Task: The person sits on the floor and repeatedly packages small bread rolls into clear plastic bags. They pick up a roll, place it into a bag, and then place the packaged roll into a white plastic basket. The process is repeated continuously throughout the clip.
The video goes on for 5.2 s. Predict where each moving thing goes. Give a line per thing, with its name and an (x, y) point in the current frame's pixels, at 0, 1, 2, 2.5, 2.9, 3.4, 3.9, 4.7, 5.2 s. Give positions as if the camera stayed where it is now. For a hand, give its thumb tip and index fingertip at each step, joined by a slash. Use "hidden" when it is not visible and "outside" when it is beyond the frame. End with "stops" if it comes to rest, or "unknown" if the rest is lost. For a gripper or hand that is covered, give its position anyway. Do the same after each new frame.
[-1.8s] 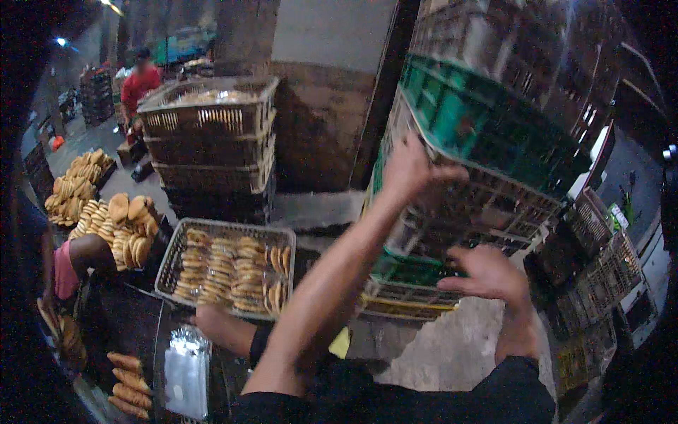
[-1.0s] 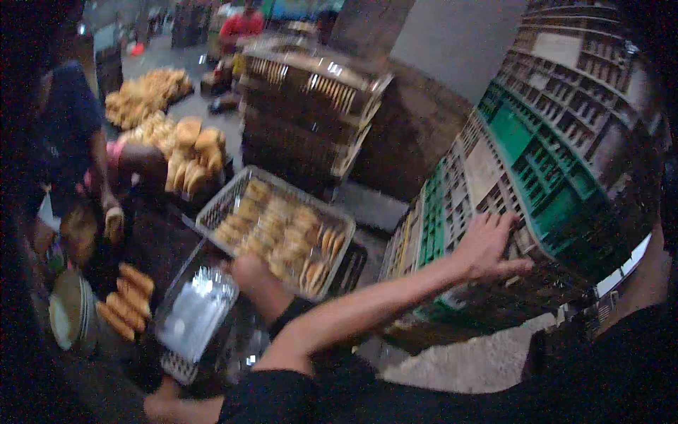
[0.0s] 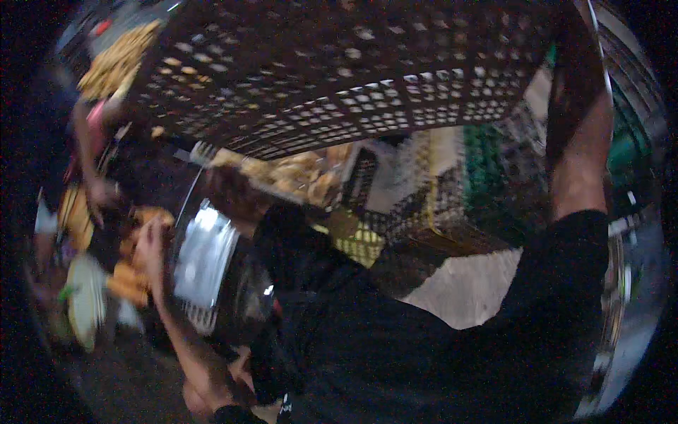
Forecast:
white plastic basket: (344, 69) (294, 137) (269, 122) stops
bread roll: (130, 234) (130, 234) (130, 234) (154, 189) (150, 200) (163, 178) (142, 197) (227, 135) (227, 135)
bread roll: hidden hidden hidden hidden hidden hidden hidden (154, 192) (152, 209)
clear plastic bag: hidden hidden (167, 199) (114, 285) (151, 213) (150, 208) (143, 185) (227, 135) (227, 135)
clear plastic bag: hidden hidden hidden hidden hidden hidden hidden (202, 220) (135, 263)
left hand: (155, 219)/(159, 217) (204, 256)/(202, 276) (123, 241)/(134, 229) (113, 317)/(114, 302) (121, 262)/(125, 247) (115, 273)/(120, 253) (126, 216)/(136, 205) (221, 215)/(218, 229) (128, 300)/(143, 294)
right hand: (600, 89)/(605, 104) (330, 201)/(330, 186) (181, 175)/(184, 185) (170, 185)/(173, 174) (156, 163)/(157, 164) (170, 133)/(165, 132) (162, 168)/(148, 153) (211, 193)/(203, 182) (171, 213)/(166, 194)

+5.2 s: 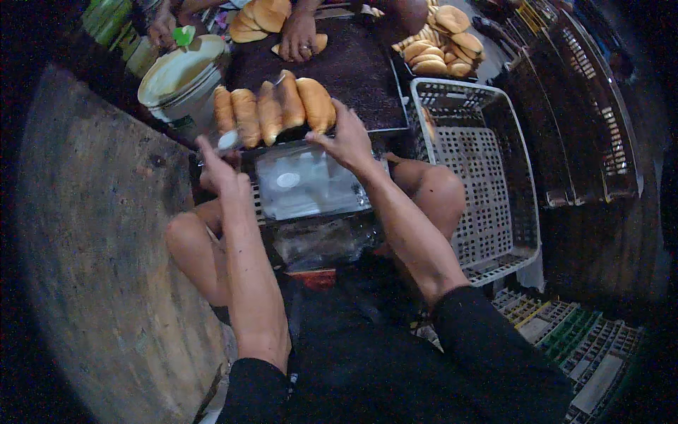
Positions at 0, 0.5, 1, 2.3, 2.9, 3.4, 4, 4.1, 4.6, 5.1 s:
bread roll: (316, 105) (399, 113) (290, 99) (453, 125) (453, 125) (453, 125) (451, 124) (449, 120) (455, 126) (455, 126)
bread roll: hidden hidden (322, 96) (322, 96) (386, 106) (336, 87) (443, 123) stops
clear plastic bag: (249, 122) (286, 112) (290, 97) (453, 125) (453, 125) (453, 125) (451, 124) (449, 120) (456, 127) (456, 127)
clear plastic bag: hidden hidden hidden (309, 137) (293, 113) (324, 91) (442, 125) stops
clear plastic bag: hidden hidden hidden hidden hidden hidden hidden hidden (357, 136) (237, 133)
left hand: (207, 137)/(225, 146) (217, 113)/(234, 108) (250, 123)/(278, 101) (273, 118)/(276, 123) (226, 123)/(239, 115) (323, 85)/(331, 86) (328, 201)/(301, 205) (328, 202)/(304, 209) (380, 155)/(362, 168) (204, 139)/(215, 142)
right hand: (326, 127)/(340, 108) (429, 91)/(410, 78) (341, 118)/(350, 93) (354, 133)/(354, 137) (418, 85)/(410, 75) (385, 100)/(395, 67) (452, 130)/(468, 125) (448, 130)/(463, 124) (391, 149)/(392, 140) (323, 123)/(337, 117)

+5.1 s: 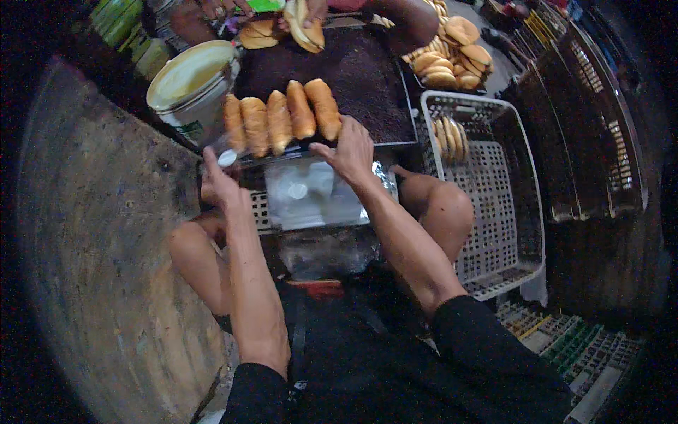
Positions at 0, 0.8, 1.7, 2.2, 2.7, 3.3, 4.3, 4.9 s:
bread roll: (323, 109) (320, 129) (475, 140) stops
bread roll: hidden hidden (320, 111) (320, 111) (369, 122) (325, 114) (487, 139) (487, 139)
clear plastic bag: (244, 143) (316, 132) (474, 140) stops
clear plastic bag: hidden hidden hidden (324, 149) (269, 142) (322, 118) (487, 139) (487, 139)
clear plastic bag: hidden hidden hidden hidden hidden hidden (351, 173) (295, 145)
left hand: (210, 148)/(222, 150) (281, 131)/(302, 123) (350, 201)/(336, 212) (268, 137)/(276, 142) (216, 155)/(233, 148) (283, 125)/(301, 116) (355, 188)/(344, 199) (248, 136)/(256, 149)
right hand: (330, 135)/(344, 129) (354, 133)/(363, 111) (414, 131)/(414, 118) (357, 135)/(358, 141) (401, 117)/(395, 118) (367, 140)/(375, 116) (383, 148)/(386, 140) (335, 142)/(346, 134)

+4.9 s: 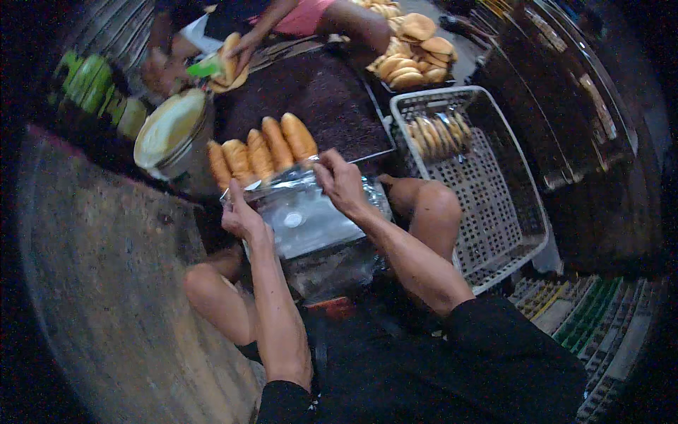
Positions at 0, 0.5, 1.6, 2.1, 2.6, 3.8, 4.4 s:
bread roll: (299, 138) (360, 128) (471, 116) (472, 124) stops
bread roll: hidden hidden (298, 139) (298, 139) (298, 139) (385, 147) (322, 149)
clear plastic bag: (275, 182) (254, 164) (470, 119) stops
clear plastic bag: hidden hidden hidden (317, 171) (287, 169) (286, 165) (315, 149)
left hand: (233, 183)/(243, 193) (200, 184)/(213, 175) (327, 231)/(306, 239) (353, 194)/(353, 202) (243, 196)/(256, 215) (226, 181)/(238, 169) (263, 179)/(280, 152)
right hand: (312, 170)/(322, 160) (385, 112)/(376, 104) (471, 129)/(487, 114) (372, 180)/(373, 170) (323, 133)/(323, 140) (420, 123)/(400, 108) (370, 133)/(361, 117)

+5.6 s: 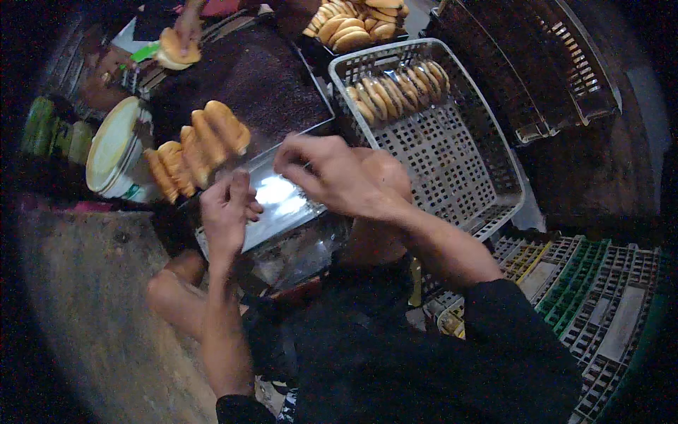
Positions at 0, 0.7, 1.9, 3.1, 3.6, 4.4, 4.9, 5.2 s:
bread roll: (229, 126) (243, 118) (387, 131) hidden hidden (381, 144) stops
bread roll: hidden hidden (227, 131) (244, 118) (252, 157) (395, 98) (393, 144) (393, 144)
clear plastic bag: (260, 180) (170, 192) (387, 131) hidden hidden (378, 147) (378, 147) hidden
clear plastic bag: hidden hidden hidden (164, 198) (229, 166) (394, 98) (385, 142) (385, 142)
clear plastic bag: hidden hidden hidden hidden hidden hidden (252, 198) (253, 154)
left hand: (240, 173)/(261, 200) (145, 228)/(166, 215) (284, 215)/(261, 222) (144, 232)/(158, 218) (172, 194)/(176, 173) (288, 191)/(277, 201) (280, 200)/(278, 213) (207, 178)/(222, 176)
right hand: (286, 183)/(286, 165) (261, 129)/(268, 117) (390, 139)/(402, 113) (261, 134)/(258, 106) (276, 152)/(262, 130) (396, 115)/(407, 83) (283, 189)/(286, 171) (280, 164)/(283, 164)

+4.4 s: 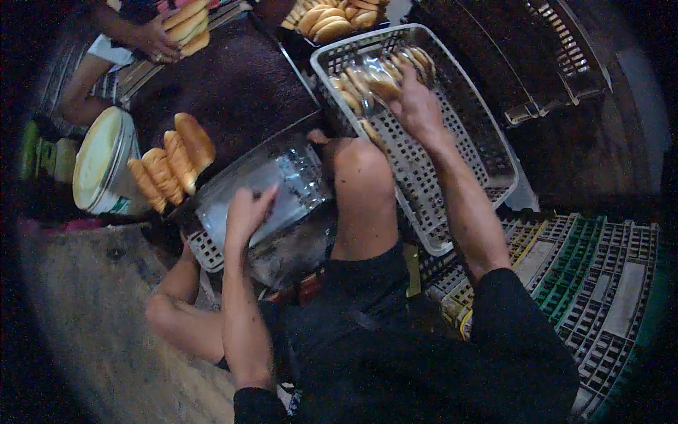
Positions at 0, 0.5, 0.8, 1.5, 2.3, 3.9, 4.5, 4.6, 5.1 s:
bread roll: (383, 83) (384, 130) (384, 130) (384, 130) (384, 130) (384, 130) (384, 130) (384, 130) hidden
bread roll: (195, 140) (195, 140) (195, 140) (225, 122) (374, 80) hidden (404, 124) stops
bread roll: (179, 161) (179, 161) (179, 161) (179, 161) (179, 161) (240, 127) (266, 105) (348, 71) (419, 119)
clear plastic bag: (383, 83) (376, 128) (376, 128) hidden hidden hidden hidden hidden hidden
clear plastic bag: hidden (242, 196) (239, 149) (170, 178) (373, 80) hidden hidden hidden hidden
clear plastic bag: hidden hidden hidden hidden hidden (175, 178) (263, 108) (348, 71) (419, 119)
left hand: (278, 185)/(268, 197) (270, 195)/(270, 208) (194, 179)/(209, 175) (129, 221)/(145, 201) (290, 175)/(277, 172) (130, 217)/(142, 196) (234, 111)/(254, 103) (277, 124)/(283, 126) (267, 207)/(260, 218)
right hand: (385, 100)/(395, 67) (273, 184)/(275, 164) (268, 158)/(272, 158) (249, 90)/(246, 88) (378, 104)/(385, 73) (263, 96)/(245, 92) (300, 117)/(286, 79) (367, 99)/(369, 68) (300, 143)/(297, 115)

